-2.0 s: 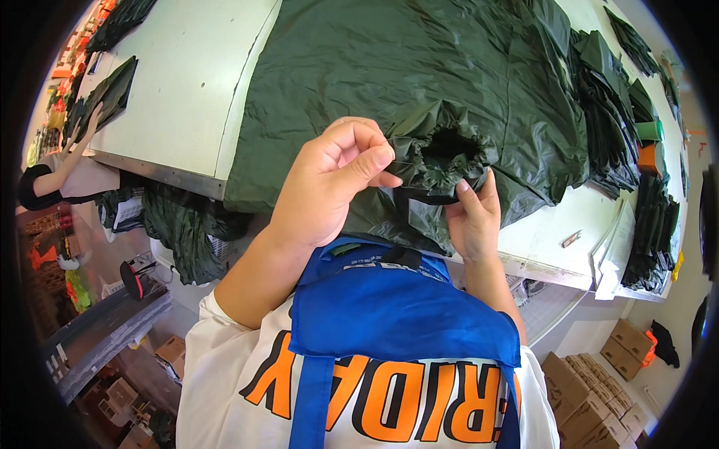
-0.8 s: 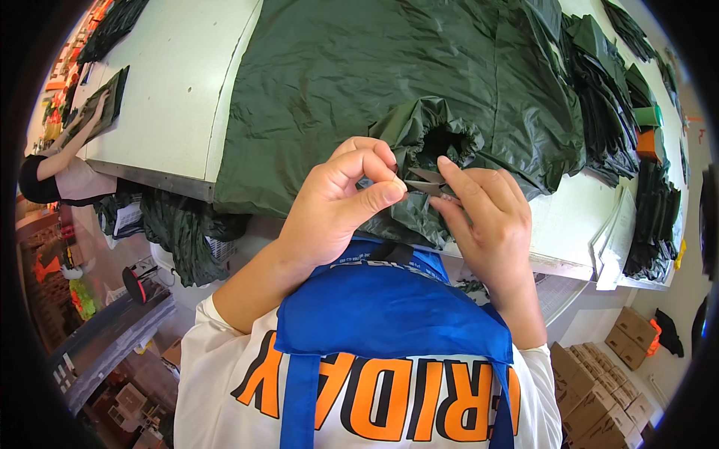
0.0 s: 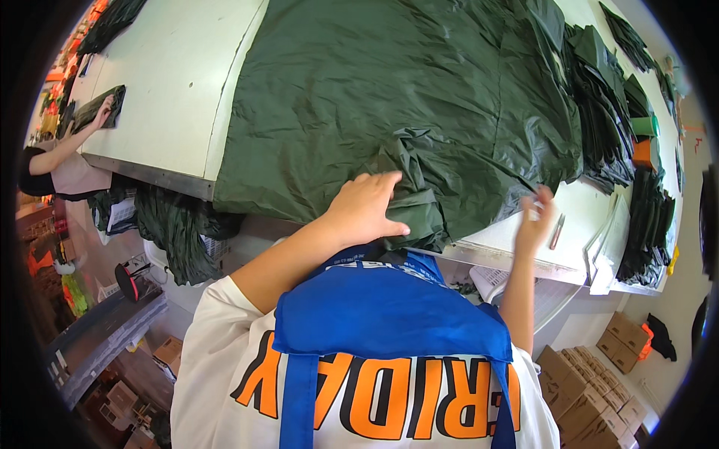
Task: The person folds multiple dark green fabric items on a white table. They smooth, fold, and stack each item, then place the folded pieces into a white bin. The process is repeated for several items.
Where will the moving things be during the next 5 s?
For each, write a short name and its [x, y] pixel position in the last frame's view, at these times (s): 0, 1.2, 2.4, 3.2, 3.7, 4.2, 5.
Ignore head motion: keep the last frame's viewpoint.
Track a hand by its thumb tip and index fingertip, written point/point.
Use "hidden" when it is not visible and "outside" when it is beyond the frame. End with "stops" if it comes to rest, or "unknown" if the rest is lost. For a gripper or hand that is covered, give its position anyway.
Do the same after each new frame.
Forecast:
dark green rain jacket: [393, 112] [390, 115] [379, 118] [370, 97] [408, 98] [397, 126] [437, 111]
left hand: [399, 229]/[398, 181] [295, 165]/[289, 146] [232, 174]/[221, 169] [209, 97]/[228, 101] [242, 131]/[243, 126] [250, 125]/[237, 95] outside
right hand: [521, 199]/[539, 187] [406, 199]/[421, 169] [418, 211]/[433, 180] [502, 115]/[509, 121] [534, 190]/[536, 189] [523, 175]/[531, 159] [472, 104]/[476, 88]

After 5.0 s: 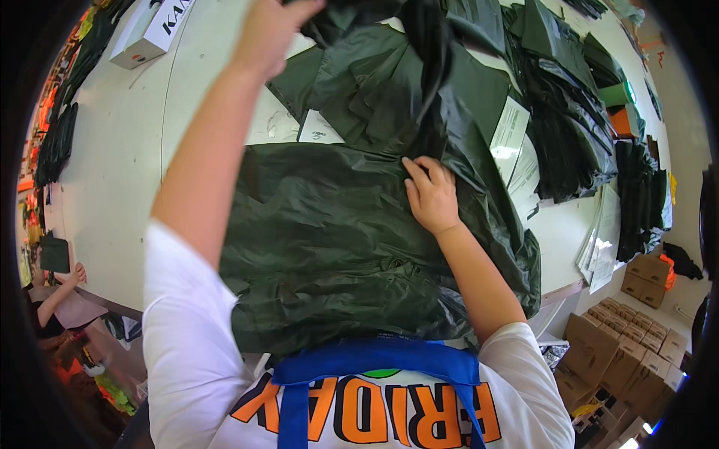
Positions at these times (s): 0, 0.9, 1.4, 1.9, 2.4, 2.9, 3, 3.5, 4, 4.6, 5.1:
dark green rain jacket: [365, 236] [363, 247] [327, 255] [296, 281] [292, 298] [340, 302] [372, 315] [411, 296] [422, 271] hidden hidden
small thread snips: [537, 272] [537, 272] [537, 272] [537, 272] [537, 272] [537, 272] [537, 272] [537, 272] [537, 272] [537, 272] [521, 325]
left hand: outside [387, 146]/[377, 155] [204, 177]/[179, 174] [187, 199]/[198, 206] [250, 247]/[259, 240] [272, 298]/[289, 293] [270, 299]/[276, 288] [306, 273]/[317, 262] [366, 252]/[369, 247] [346, 241]/[337, 225] [360, 235]/[353, 220]
right hand: [409, 182]/[408, 161] [503, 247]/[500, 234] [427, 229]/[429, 192] [282, 239]/[285, 231] [323, 238]/[319, 244] [443, 247]/[445, 231] [527, 235]/[531, 227] [546, 274]/[548, 269] [518, 317]/[514, 310] [407, 296]/[408, 292] [406, 288]/[407, 285]

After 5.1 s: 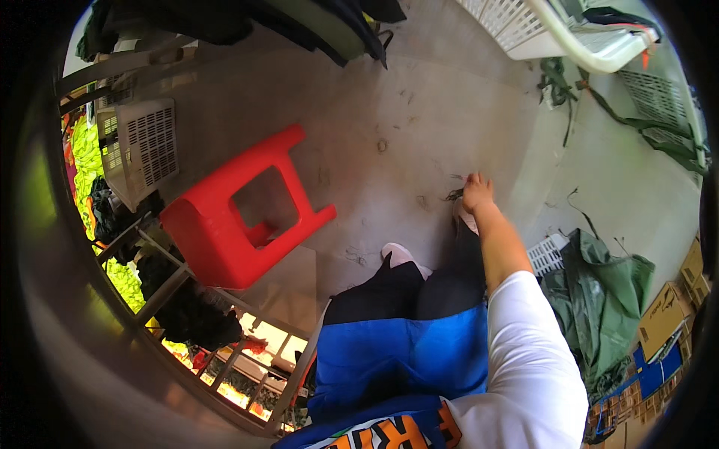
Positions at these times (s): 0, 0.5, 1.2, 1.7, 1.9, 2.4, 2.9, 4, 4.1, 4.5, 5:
dark green rain jacket: hidden [158, 423] outside outside outside outside outside [198, 393] [200, 387] [185, 405] [198, 386]
small thread snips: [482, 226] hidden outside hidden outside outside hidden hidden hidden hidden hidden
left hand: [154, 402]/[158, 389] [157, 431]/[161, 431] outside outside outside outside outside [219, 422]/[206, 406] [221, 418]/[207, 402] [194, 409]/[199, 404] [214, 400]/[208, 393]

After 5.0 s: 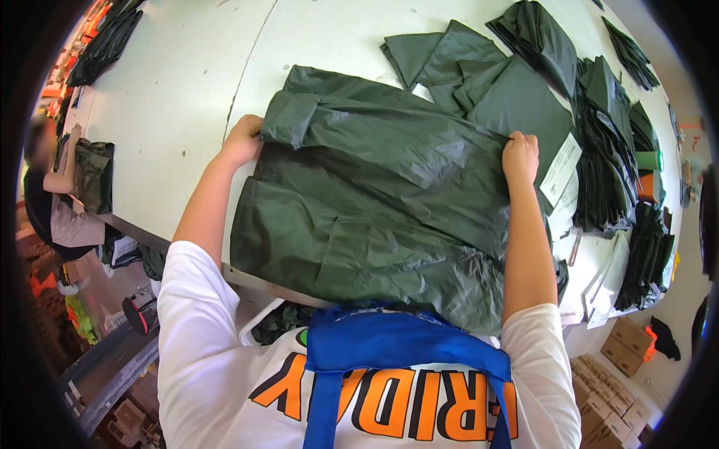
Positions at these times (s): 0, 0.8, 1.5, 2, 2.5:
dark green rain jacket: [388, 202] [394, 202] [392, 254] [415, 267] [418, 258]
left hand: [261, 136]/[272, 126] [298, 77]/[308, 66] [266, 270]/[267, 247] [302, 254]/[306, 225] [324, 259]/[329, 229]
right hand: [516, 140]/[515, 138] [519, 158]/[518, 145] [445, 324]/[445, 325] [562, 274]/[561, 268] [417, 283]/[429, 253]

